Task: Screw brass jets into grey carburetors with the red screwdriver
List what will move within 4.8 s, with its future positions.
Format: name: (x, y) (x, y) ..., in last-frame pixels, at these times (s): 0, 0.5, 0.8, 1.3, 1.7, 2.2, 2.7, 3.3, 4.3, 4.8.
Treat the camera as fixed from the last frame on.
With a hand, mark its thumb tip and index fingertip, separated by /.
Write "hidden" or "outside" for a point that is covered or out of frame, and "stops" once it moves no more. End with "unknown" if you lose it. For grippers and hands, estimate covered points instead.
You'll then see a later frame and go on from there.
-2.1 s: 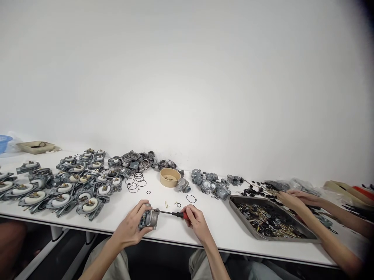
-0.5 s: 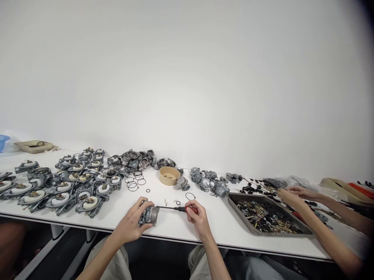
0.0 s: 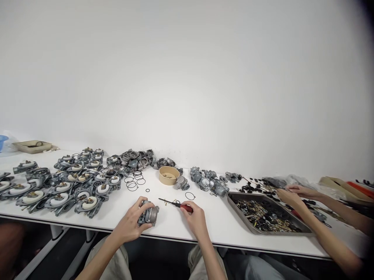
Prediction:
right hand: (182, 208)/(181, 207) (183, 210)/(179, 209) (178, 205)/(174, 204) (155, 207)/(153, 208) (157, 207)/(154, 209) (159, 210)/(154, 210) (177, 207)/(173, 203) (192, 205)/(190, 202) (187, 207)/(184, 205) (190, 206)/(189, 204)

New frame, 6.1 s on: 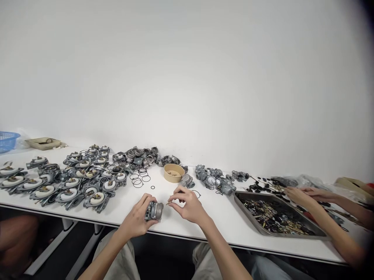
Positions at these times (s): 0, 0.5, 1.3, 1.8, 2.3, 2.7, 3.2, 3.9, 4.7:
red-handled screwdriver: (183, 195) (189, 191) (178, 202) (174, 204) (174, 204) (174, 204) (171, 199) (185, 193) hidden
right hand: (169, 203)/(168, 203) (176, 202)/(170, 203) (169, 206)/(167, 206) (162, 205)/(160, 206) (163, 205)/(160, 206) (162, 204)/(159, 204) (156, 209)/(159, 205) (181, 190)/(173, 189) (176, 201)/(171, 199)

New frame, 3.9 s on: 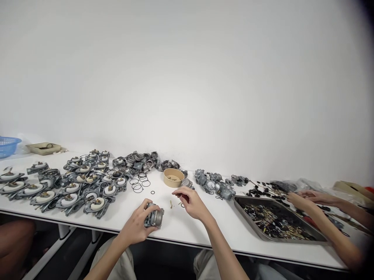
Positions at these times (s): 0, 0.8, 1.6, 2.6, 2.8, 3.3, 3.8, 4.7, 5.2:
grey metal carburetor: (154, 219) (155, 218) (154, 216) (152, 211) (152, 212) (152, 211) (152, 211) (159, 218) (159, 218)
red-handled screwdriver: (185, 198) hidden (173, 206) (200, 203) (208, 210) (205, 202) stops
left hand: (156, 226)/(160, 212) (155, 224)/(157, 209) (156, 219)/(156, 207) (156, 215)/(154, 204) (155, 215)/(153, 204) (155, 215)/(152, 204) (155, 215)/(153, 204) (159, 223)/(163, 209) (159, 225)/(163, 210)
right hand: (181, 195)/(173, 194) (176, 206)/(171, 204) (164, 209)/(163, 209) (196, 212)/(184, 205) (202, 219)/(189, 213) (278, 209)/(273, 206) unknown

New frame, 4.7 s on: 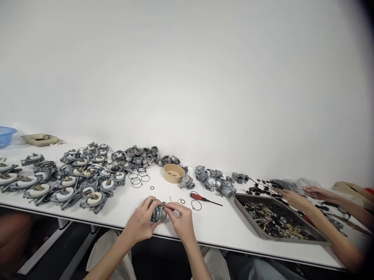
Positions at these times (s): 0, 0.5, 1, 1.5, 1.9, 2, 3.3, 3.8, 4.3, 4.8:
grey metal carburetor: (158, 214) (158, 214) (158, 214) (158, 213) (157, 212) (157, 212) (157, 213) (152, 205) (147, 208) (149, 199)
left hand: (158, 219)/(163, 206) (158, 221)/(163, 207) (157, 220)/(162, 207) (156, 218)/(161, 205) (157, 218)/(161, 204) (158, 219)/(162, 204) (158, 218)/(161, 206) (154, 215)/(151, 196) (147, 222)/(145, 198) (153, 202)/(149, 191)
right hand: (166, 207)/(163, 207) (167, 209)/(161, 209) (167, 208)/(159, 207) (166, 205)/(165, 204) (168, 206)/(165, 203) (183, 199)/(179, 195) (164, 208)/(161, 207) (177, 206)/(175, 205) (175, 206)/(173, 207) (193, 197)/(187, 194)

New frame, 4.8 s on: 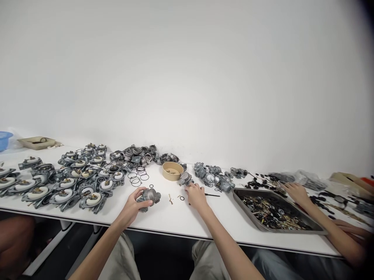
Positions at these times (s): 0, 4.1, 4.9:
left hand: (152, 200)/(148, 190) (160, 209)/(155, 195) (160, 209)/(155, 195)
right hand: (192, 193)/(187, 190) (266, 197)/(266, 194) (270, 203)/(264, 205)

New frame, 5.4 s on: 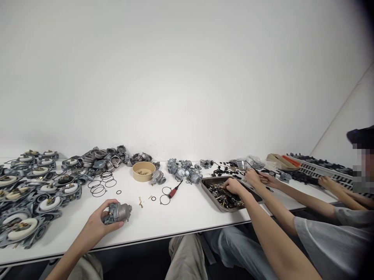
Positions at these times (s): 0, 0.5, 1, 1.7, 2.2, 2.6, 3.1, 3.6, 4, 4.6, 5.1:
grey metal carburetor: (117, 213) (117, 214) (117, 214) (117, 213) (117, 213) (116, 218) (115, 221) (117, 225) (117, 223) (113, 214) (112, 213)
small metal screw: hidden hidden hidden hidden hidden (147, 200) (123, 210) (128, 209) (132, 208) (138, 207) (121, 215)
left hand: (124, 219)/(119, 205) (124, 219)/(119, 204) (123, 219)/(119, 205) (123, 219)/(119, 204) (123, 219)/(119, 205) (119, 226)/(119, 208) (118, 231)/(119, 211) (118, 237)/(121, 217) (118, 233)/(120, 214) (117, 221)/(112, 204) (116, 226)/(106, 208)
right hand: (229, 188)/(222, 189) (226, 187)/(218, 186) (218, 184)/(219, 184) (218, 182)/(220, 182) (222, 182)/(220, 182) (149, 199)/(149, 198) (125, 211)/(124, 211) (118, 220)/(123, 212) (123, 211)/(123, 213) (141, 210)/(140, 210) (123, 217)/(122, 218)

